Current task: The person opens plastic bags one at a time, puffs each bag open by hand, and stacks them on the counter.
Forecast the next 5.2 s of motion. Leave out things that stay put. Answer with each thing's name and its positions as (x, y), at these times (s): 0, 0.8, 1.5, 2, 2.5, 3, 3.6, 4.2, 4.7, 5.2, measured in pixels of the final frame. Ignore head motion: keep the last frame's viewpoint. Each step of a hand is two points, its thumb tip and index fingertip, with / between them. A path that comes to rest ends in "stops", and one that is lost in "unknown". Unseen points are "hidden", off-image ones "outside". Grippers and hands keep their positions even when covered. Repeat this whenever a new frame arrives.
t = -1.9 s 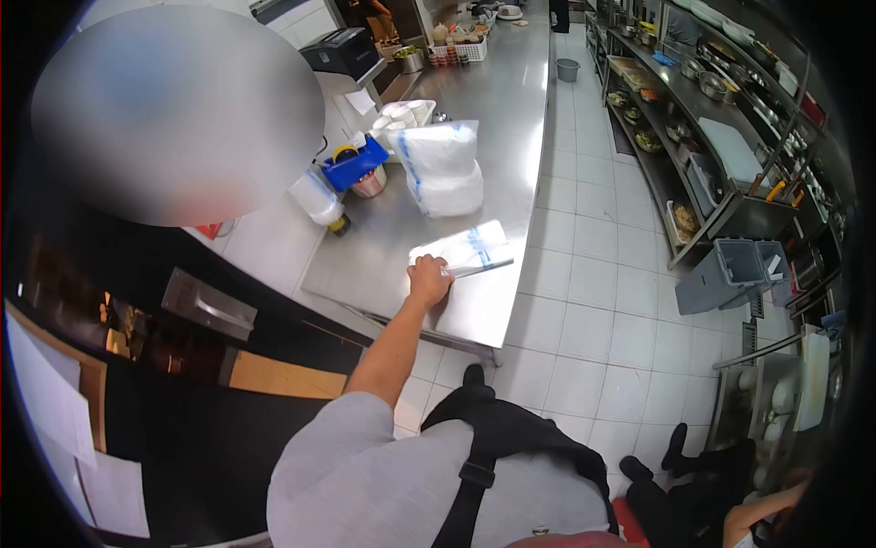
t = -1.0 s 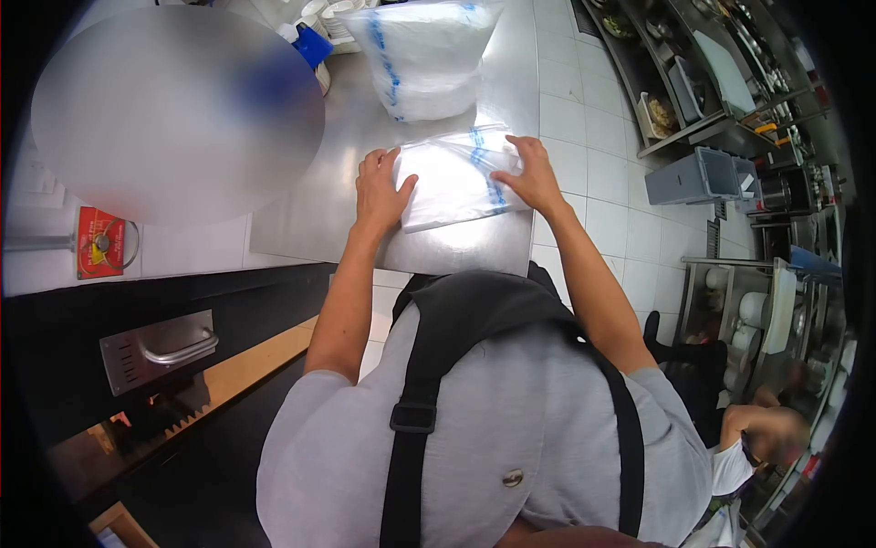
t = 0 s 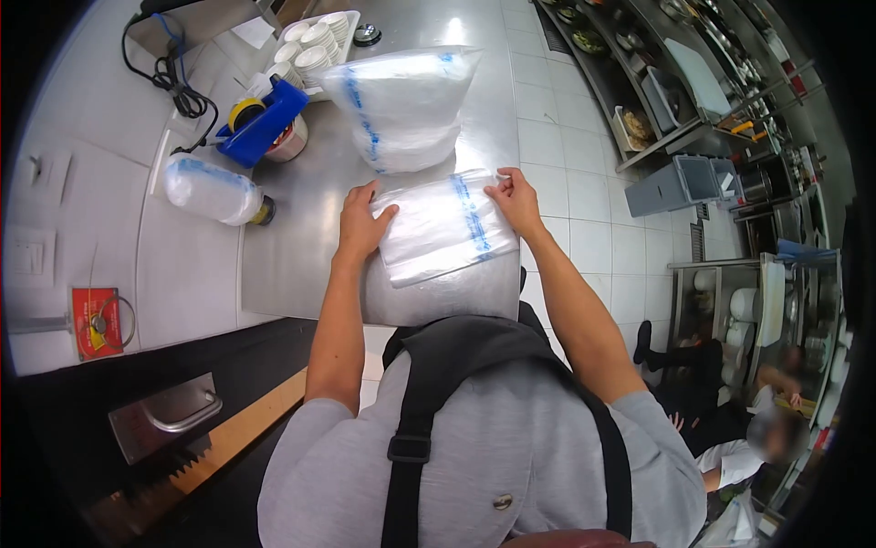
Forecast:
flat stack of clear plastic bags with blue print: (445, 229) (446, 229) (442, 203) stops
clear plastic bag with blue stripe: hidden (445, 220) (451, 216) (453, 217) (462, 206) (436, 169) (402, 130) (413, 84) (417, 72) (422, 47)
left hand: (393, 207)/(380, 191) (406, 196)/(401, 193) (415, 196)/(407, 195) (405, 194)/(399, 194) (399, 187)/(405, 195) (333, 156)/(345, 168) (321, 64)/(330, 68) (306, 77)/(335, 71) (338, 61)/(335, 53) (255, 75)/(304, 49)
right hand: (490, 190)/(499, 179) (483, 181)/(487, 179) (495, 180)/(496, 180) (503, 180)/(504, 182) (536, 161)/(525, 168) (534, 109)/(524, 121) (453, 68)/(447, 78) (430, 120)/(432, 90) (458, 44)/(453, 30) (484, 40)/(466, 39)

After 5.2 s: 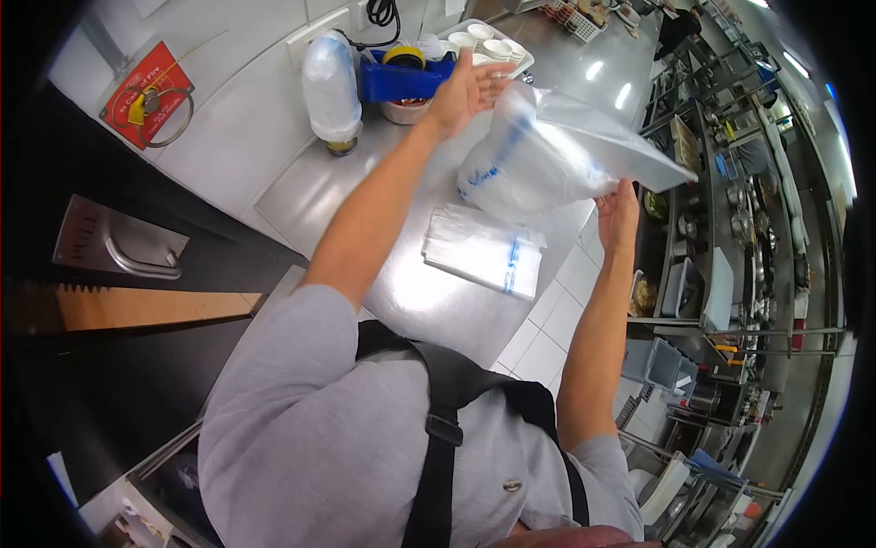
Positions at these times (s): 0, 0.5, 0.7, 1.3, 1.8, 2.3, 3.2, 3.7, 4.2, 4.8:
clear plastic bag with blue stripe: (582, 144) (566, 164) (569, 173) (580, 261) (577, 355) (607, 390) (658, 385) (692, 386) (735, 391) hidden
left hand: (474, 51)/(516, 68) (552, 186)/(504, 131) (543, 190)/(515, 144) (598, 286)/(616, 253) (560, 323)/(558, 332) (614, 408)/(628, 391) (653, 394)/(667, 381) (564, 333)/(561, 328) (630, 339)/(622, 338) (619, 366)/(613, 359)
right hand: (625, 178)/(612, 165) (594, 175)/(581, 161) (602, 175)/(589, 160) (557, 282)/(555, 264) (579, 388)/(594, 370) (619, 387)/(620, 381) (666, 379)/(657, 372) (700, 385)/(701, 382) (731, 390)/(734, 393) (570, 432)/(568, 433)

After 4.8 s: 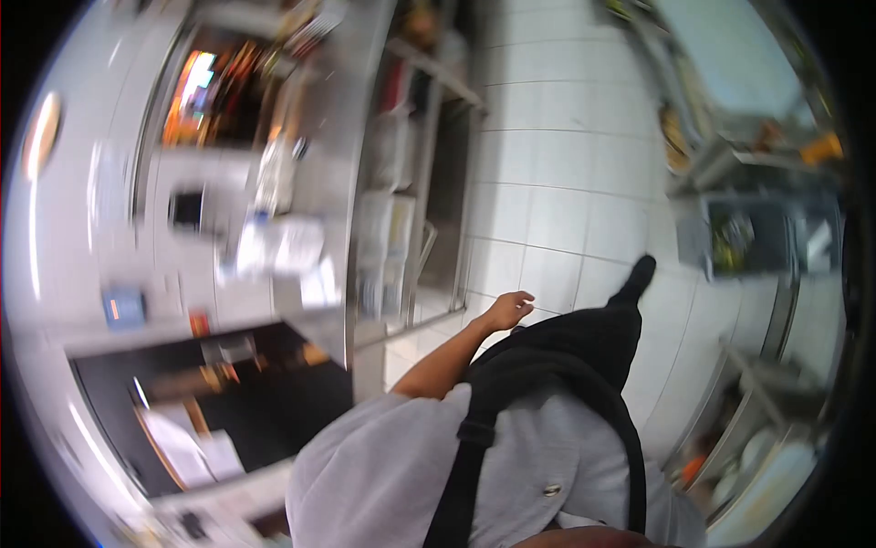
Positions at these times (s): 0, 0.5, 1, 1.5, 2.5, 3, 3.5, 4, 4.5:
clear plastic bag with blue stripe: hidden hidden hidden hidden hidden hidden (308, 294) (297, 292) (281, 291)
pile of puffed-open plastic bags: (278, 247) (278, 247) (278, 247) (251, 250) (239, 278) (222, 302) stops
left hand: (530, 307)/(530, 298) (381, 351)/(385, 343) (320, 346)/(322, 341) (249, 268)/(244, 253) (283, 271)/(272, 255) (306, 308)/(291, 294) (295, 299)/(295, 295) (275, 286)/(275, 286) (256, 283)/(260, 281)
right hand: (616, 389)/(613, 391) (525, 288)/(528, 287) (293, 273)/(291, 254) (261, 261)/(268, 234) (283, 264)/(280, 238) (319, 291)/(310, 269) (310, 271)/(312, 268) (291, 261)/(293, 258) (268, 257)/(272, 254)

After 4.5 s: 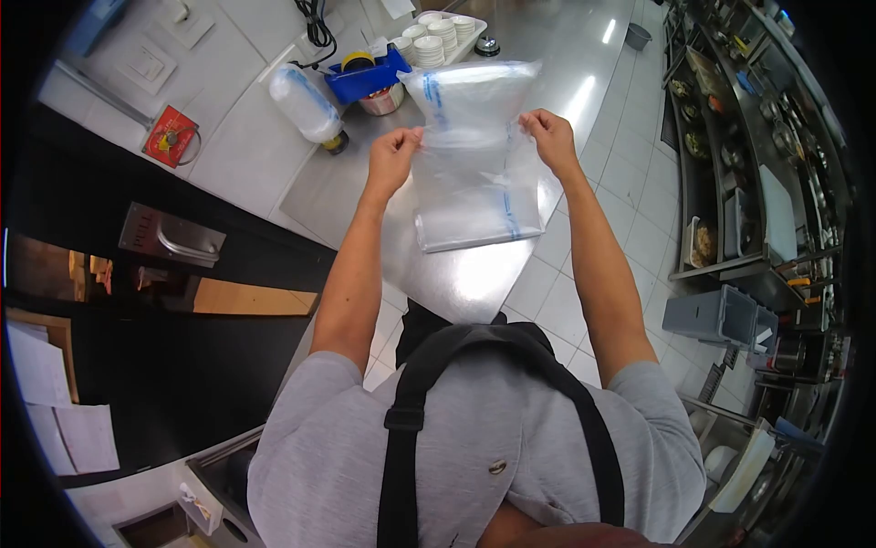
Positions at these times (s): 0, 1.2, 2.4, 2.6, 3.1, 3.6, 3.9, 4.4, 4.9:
clear plastic bag with blue stripe: (475, 178) (473, 156) (487, 121) (485, 125) (465, 108) (444, 79) (474, 89) (477, 105) (485, 115)
left hand: (419, 135)/(421, 137) (400, 107)/(402, 114) (418, 70)/(421, 74) (413, 72)/(415, 74) (403, 100)/(415, 98) (432, 98)/(441, 100) (415, 107)/(419, 112) (457, 136)/(448, 120) (558, 195)/(562, 170)
right hand: (522, 119)/(521, 121) (521, 96)/(519, 105) (523, 71)/(520, 76) (521, 77)/(516, 80) (522, 113)/(519, 108) (455, 157)/(486, 126) (503, 121)/(531, 91) (521, 175)/(546, 143) (510, 420)/(499, 430)

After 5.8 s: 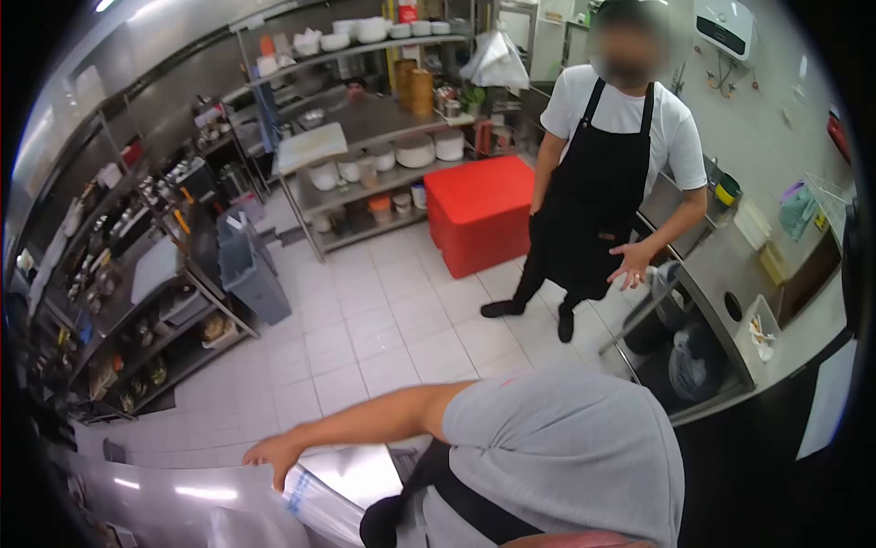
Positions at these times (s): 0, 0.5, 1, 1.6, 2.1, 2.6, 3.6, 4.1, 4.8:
clear plastic bag with blue stripe: (244, 529) outside outside outside outside outside stops
left hand: (234, 540)/(226, 545) outside outside outside outside outside outside stops
right hand: (287, 490)/(251, 460) (270, 547)/(232, 526) (284, 547)/(231, 528) (285, 543)/(239, 528) (285, 542)/(239, 529) (285, 542)/(242, 529) (286, 540)/(244, 519) stops

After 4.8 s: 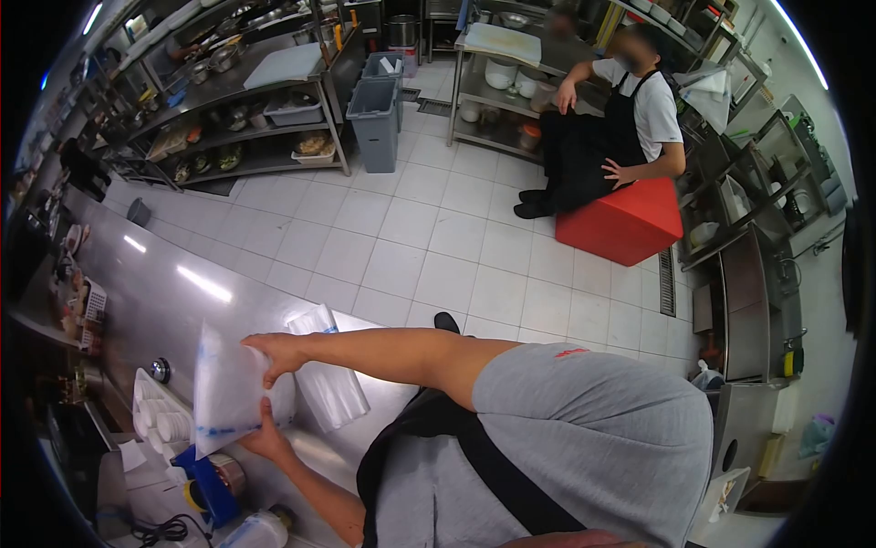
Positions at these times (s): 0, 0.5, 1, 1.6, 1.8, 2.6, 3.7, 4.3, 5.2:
flat stack of clear plastic bags with blue print: (327, 377) (330, 366) (327, 368) (299, 372) (330, 384) stops
clear plastic bag with blue stripe: hidden hidden hidden hidden hidden (329, 389) (326, 384) (313, 383) (288, 400)
left hand: (263, 399)/(228, 407) (347, 402)/(316, 401) (324, 405)/(318, 405) (316, 436)/(310, 427) (367, 428)/(358, 424) (316, 425)/(312, 426) (300, 421)/(301, 422) (286, 427)/(290, 425) (226, 452)/(235, 446)
right hand: (273, 388)/(242, 344) (334, 394)/(306, 370) (331, 368)/(303, 348) (323, 366)/(320, 363) (377, 370)/(369, 362) (328, 342)/(327, 334) (307, 334)/(311, 334) (284, 325)/(291, 324) (245, 348)/(236, 351)

